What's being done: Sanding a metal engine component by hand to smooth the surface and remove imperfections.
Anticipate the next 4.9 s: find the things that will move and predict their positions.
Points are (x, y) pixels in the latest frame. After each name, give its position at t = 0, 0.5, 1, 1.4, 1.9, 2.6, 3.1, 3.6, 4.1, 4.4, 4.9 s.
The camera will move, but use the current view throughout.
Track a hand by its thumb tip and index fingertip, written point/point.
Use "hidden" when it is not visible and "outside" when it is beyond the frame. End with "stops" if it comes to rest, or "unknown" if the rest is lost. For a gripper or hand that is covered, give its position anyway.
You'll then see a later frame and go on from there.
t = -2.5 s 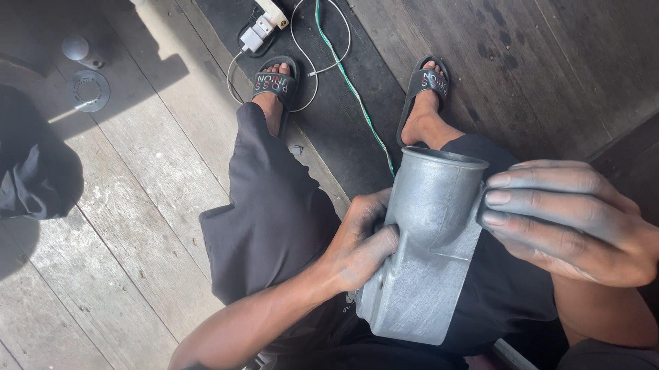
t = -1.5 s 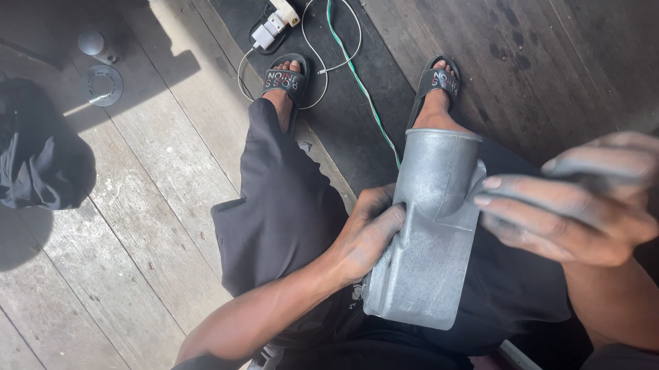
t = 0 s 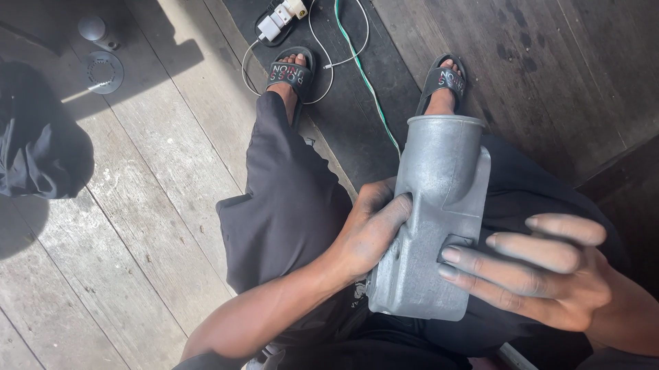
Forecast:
gray metal engine housing: (429, 221) (430, 229) (420, 212) (424, 224) (429, 224) (431, 239) (432, 246) (434, 250) (434, 256) (429, 244) (432, 239)
small dark sandpaper piece: (455, 248) (468, 214) (432, 269) (432, 279) (442, 272) (466, 231) (486, 193) (506, 196) (486, 245) (486, 213) (469, 232)
left hand: (408, 206)/(426, 211) (407, 211)/(428, 218) (400, 196)/(417, 211) (401, 203)/(417, 219) (408, 205)/(424, 221) (409, 225)/(426, 223) (414, 230)/(426, 233) (414, 234)/(422, 245) (416, 238)/(431, 234) (412, 237)/(426, 234) (409, 226)/(426, 225)
right hand: (467, 253)/(450, 266) (478, 224)/(485, 232) (450, 277)/(443, 279) (452, 278)/(444, 283) (458, 280)/(449, 282) (464, 232)/(462, 242) (468, 214)/(476, 215) (479, 208)/(491, 218) (486, 231)/(491, 242) (474, 234)/(476, 246) (469, 216)/(473, 225)

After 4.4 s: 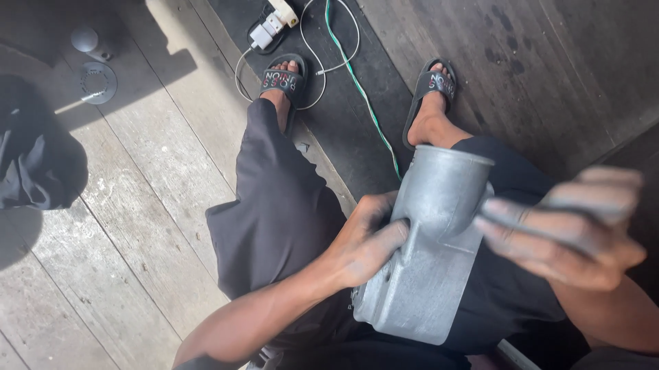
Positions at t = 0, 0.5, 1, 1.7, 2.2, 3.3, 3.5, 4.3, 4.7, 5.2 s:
gray metal engine housing: (424, 245) (427, 239) (413, 238) (417, 243) (425, 240) (416, 227) (415, 228) (418, 234) (423, 243) (422, 257)
small dark sandpaper piece: (481, 213) (464, 232) (455, 203) (435, 247) (437, 262) (458, 197) (454, 198) (460, 206) (469, 219) (443, 270)
left hand: (407, 238)/(421, 234) (404, 227)/(421, 225) (398, 228)/(415, 222) (397, 226)/(415, 212) (396, 231)/(415, 210) (392, 222)/(415, 215) (391, 221)/(415, 214) (397, 232)/(419, 212) (398, 243)/(418, 230) (401, 244)/(424, 222)
right hand: (470, 234)/(471, 246) (464, 216)/(468, 225) (444, 242)/(439, 248) (446, 238)/(442, 248) (450, 243)/(445, 249) (454, 204)/(446, 214) (449, 208)/(445, 215) (458, 215)/(447, 233) (458, 223)/(459, 243) (457, 236)/(455, 269)

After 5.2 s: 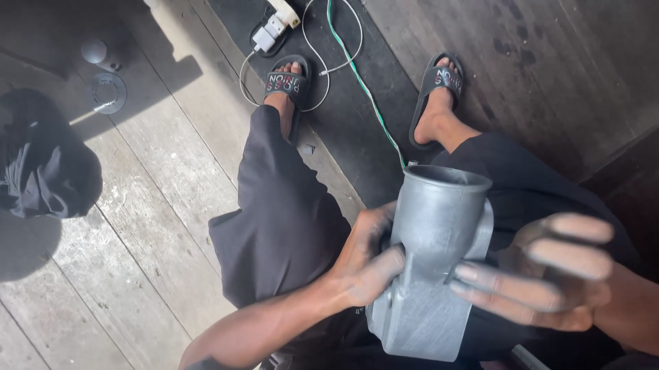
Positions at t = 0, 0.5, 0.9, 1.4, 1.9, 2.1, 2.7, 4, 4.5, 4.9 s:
gray metal engine housing: (430, 263) (433, 258) (435, 266) (437, 266) (447, 286) (444, 281) (428, 266) (419, 242) (419, 233) (421, 239)
small dark sandpaper piece: (453, 275) (479, 244) (494, 221) (498, 224) hidden hidden hidden (432, 287) (451, 262) (440, 330)
left hand: (408, 250)/(432, 226) (407, 256)/(433, 233) (413, 262)/(433, 241) (410, 265)/(434, 232) (421, 290)/(446, 240) (423, 280)/(441, 238) (404, 258)/(428, 243) (399, 219)/(418, 212) (398, 217)/(418, 220) (398, 210)/(417, 228)
right hand: (468, 240)/(465, 276) (485, 223)/(477, 257) (478, 219)/(502, 227) (488, 215)/(513, 225) (518, 273)/(517, 250) (506, 301)/(511, 287) (484, 251)/(476, 255) (448, 260)/(444, 271) (469, 285)/(453, 295) (473, 326)/(449, 325)

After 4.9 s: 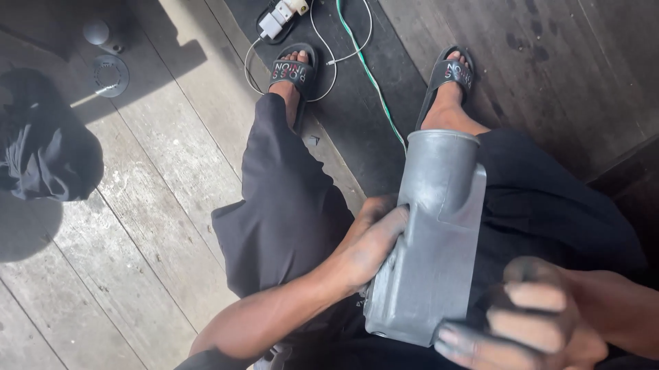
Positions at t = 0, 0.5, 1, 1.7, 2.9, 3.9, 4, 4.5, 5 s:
gray metal engine housing: (428, 239) (426, 237) (432, 242) (436, 240) (428, 227) (438, 237) (441, 237) (468, 224) (456, 232)
small dark sandpaper piece: (444, 331) (437, 304) (425, 299) (416, 223) (448, 238) (447, 224) (452, 225) (478, 205) (472, 211)
left hand: (405, 208)/(425, 227) (404, 208)/(419, 217) (409, 220)/(424, 225) (420, 225)/(427, 210) (405, 212)/(419, 212) (421, 214)/(427, 221) (426, 216)/(428, 216) (449, 210)/(454, 203) (433, 215)/(449, 211)
right hand: (478, 329)/(454, 327) (454, 294)/(445, 300) (443, 275)/(433, 286) (444, 228)/(428, 233) (464, 244)/(456, 250) (475, 232)/(458, 231) (477, 236)/(463, 237) (523, 225)/(490, 225) (505, 236)/(479, 225)

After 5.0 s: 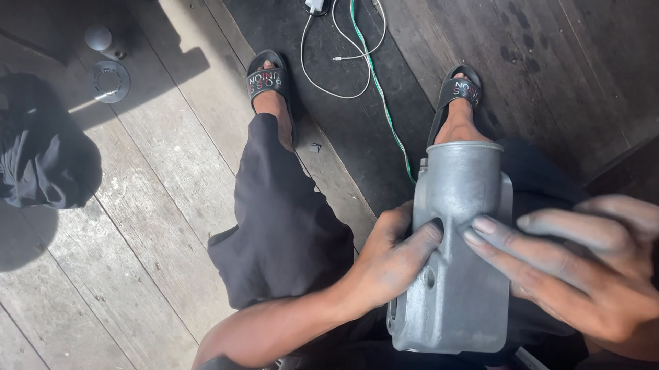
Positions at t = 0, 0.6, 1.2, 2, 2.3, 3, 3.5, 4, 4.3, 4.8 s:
gray metal engine housing: (455, 251) (449, 238) (441, 235) (430, 238) (425, 235) (432, 236) (428, 239) (424, 234) (423, 229) (419, 225)
small dark sandpaper piece: (471, 229) (434, 299) (440, 221) (425, 275) (430, 265) (447, 255) (437, 265) (427, 272) (405, 266) (407, 260)
left hand: (431, 234)/(447, 229) (425, 218)/(442, 216) (423, 208)/(434, 217) (412, 193)/(430, 191) (409, 191)/(426, 191) (414, 182)/(417, 181) (410, 182)/(417, 181) (404, 183)/(417, 181) (400, 181)/(415, 179) (393, 177)/(405, 177)
right hand: (506, 255)/(478, 245) (465, 289)/(447, 290) (464, 249)/(449, 238) (457, 282)/(442, 280) (460, 280)/(444, 277) (458, 266)/(450, 271) (448, 277)/(442, 283) (438, 281)/(433, 291) (434, 286)/(419, 286) (442, 280)/(428, 281)

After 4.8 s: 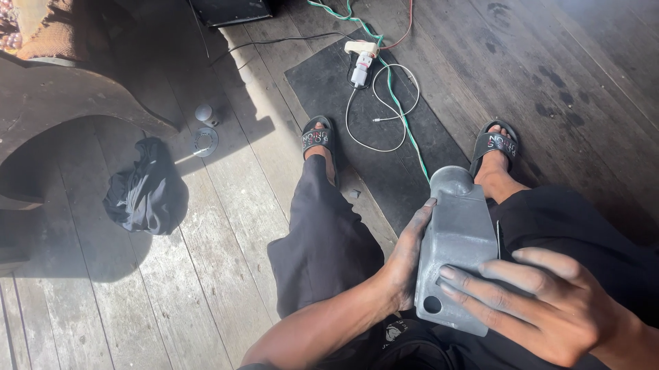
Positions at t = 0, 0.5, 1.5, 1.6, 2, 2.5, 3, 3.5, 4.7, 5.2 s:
gray metal engine housing: (456, 252) (458, 254) (460, 254) (459, 255) (460, 257) (465, 265) (470, 270) (477, 279) stops
small dark sandpaper piece: (442, 280) (457, 287) (440, 283) (442, 289) (437, 289) (481, 313) (451, 272) (488, 297) (478, 289) (489, 299)
left hand: (424, 204)/(444, 212) (427, 205)/(444, 207) (428, 208)/(445, 209) (429, 210)/(448, 208) (431, 211)/(448, 217) (433, 213)/(447, 220) (443, 219)/(460, 226) (452, 223)/(469, 234) (444, 222)/(461, 232) (444, 226)/(461, 235)
right hand: (478, 301)/(463, 300) (483, 302)/(467, 306) (480, 310)/(459, 304) (477, 310)/(455, 307) (477, 314)/(456, 306) (490, 321)/(481, 335) (492, 301)/(466, 292) (524, 319)/(485, 306) (504, 323)/(488, 311) (494, 313)/(489, 321)

